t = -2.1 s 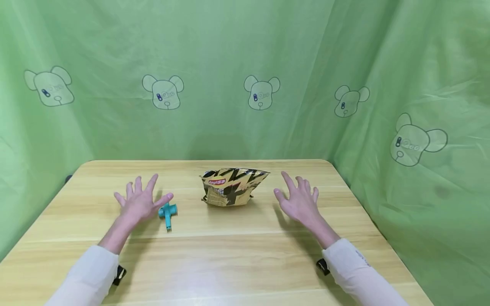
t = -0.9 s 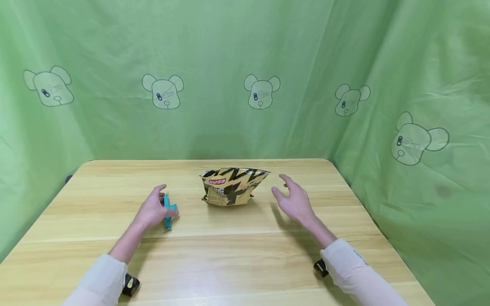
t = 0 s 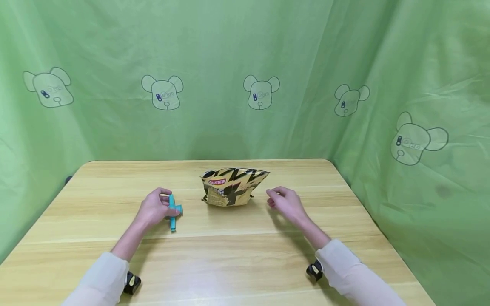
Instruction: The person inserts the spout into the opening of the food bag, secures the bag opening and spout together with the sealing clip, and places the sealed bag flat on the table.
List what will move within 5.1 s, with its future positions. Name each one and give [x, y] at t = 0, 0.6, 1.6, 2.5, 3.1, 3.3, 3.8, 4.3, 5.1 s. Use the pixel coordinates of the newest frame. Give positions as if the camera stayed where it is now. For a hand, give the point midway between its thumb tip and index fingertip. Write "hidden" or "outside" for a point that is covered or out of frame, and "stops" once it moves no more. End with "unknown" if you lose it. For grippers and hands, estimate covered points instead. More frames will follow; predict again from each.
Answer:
teal capped spout: [176, 210] [188, 209] [216, 224] [225, 227] [223, 223] stops
teal sealing clip: [172, 213] [183, 211] [211, 224] [218, 227] [222, 225] stops
left hand: [189, 201] [200, 201] [231, 215] [242, 217] [236, 210] [234, 211] [234, 214] [238, 214] [238, 215]
right hand: [279, 191] [272, 198] [244, 206] [245, 212] [243, 221] [242, 232] [249, 229] [248, 206] [248, 207]

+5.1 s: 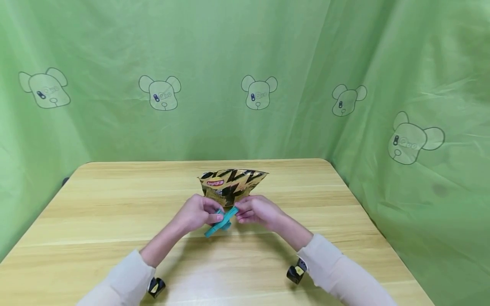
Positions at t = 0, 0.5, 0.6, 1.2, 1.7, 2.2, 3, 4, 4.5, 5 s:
teal capped spout: [223, 222] [220, 215] [218, 215] [217, 215] [217, 215] [215, 217] [213, 216] stops
left hand: [236, 215] [236, 214] [236, 213] [235, 214] [232, 210] [228, 210] stops
right hand: [246, 207] [246, 209] [246, 209] [246, 208] [249, 213] [254, 215] [258, 211] [250, 159] [248, 166] [248, 169]

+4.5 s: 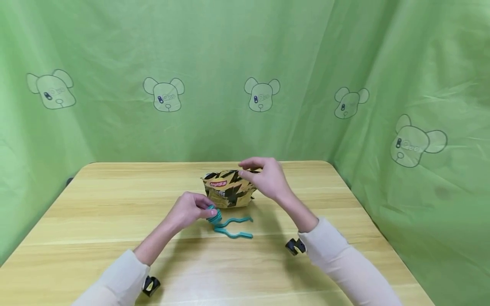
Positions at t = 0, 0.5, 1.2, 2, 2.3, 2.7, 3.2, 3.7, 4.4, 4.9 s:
teal capped spout: [214, 215] [214, 214] [203, 206] [201, 171] [206, 170] stops
left hand: [229, 209] [229, 209] [219, 200] [214, 165] [218, 164] [222, 167] [223, 170] [222, 170] [225, 173] [225, 173]

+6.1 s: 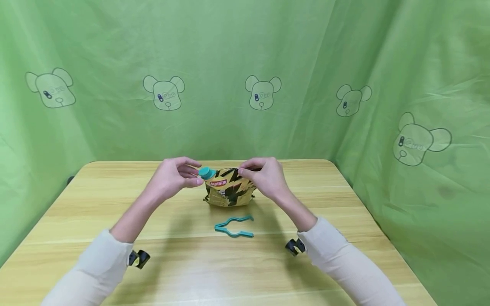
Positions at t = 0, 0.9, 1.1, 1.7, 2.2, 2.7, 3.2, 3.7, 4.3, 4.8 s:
teal sealing clip: [234, 227] [234, 227] [234, 227] [234, 226] [234, 227] [233, 228] [227, 216] [210, 206] [184, 190] [178, 184]
left hand: [215, 173] [231, 209] [237, 213] [241, 223] [240, 231] [239, 230] [233, 219] [214, 205] [190, 190] [184, 186]

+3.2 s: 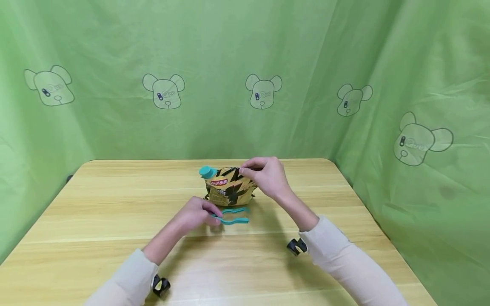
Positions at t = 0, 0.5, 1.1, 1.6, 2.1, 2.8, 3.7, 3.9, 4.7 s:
teal sealing clip: [228, 216] [211, 206] [184, 189] [179, 184] [190, 181] [204, 178] [213, 175] stops
left hand: [233, 218] [215, 205] [190, 189] [185, 186] [195, 184] [209, 182] [216, 177] stops

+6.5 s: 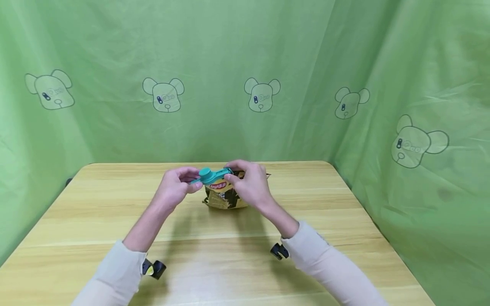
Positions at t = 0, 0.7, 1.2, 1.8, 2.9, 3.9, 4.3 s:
left hand: [216, 178] [229, 180] [229, 180] [228, 180] [229, 179] [222, 185] [222, 187]
right hand: [237, 171] [237, 172] [237, 172] [237, 173] [243, 172] [268, 188] [265, 187]

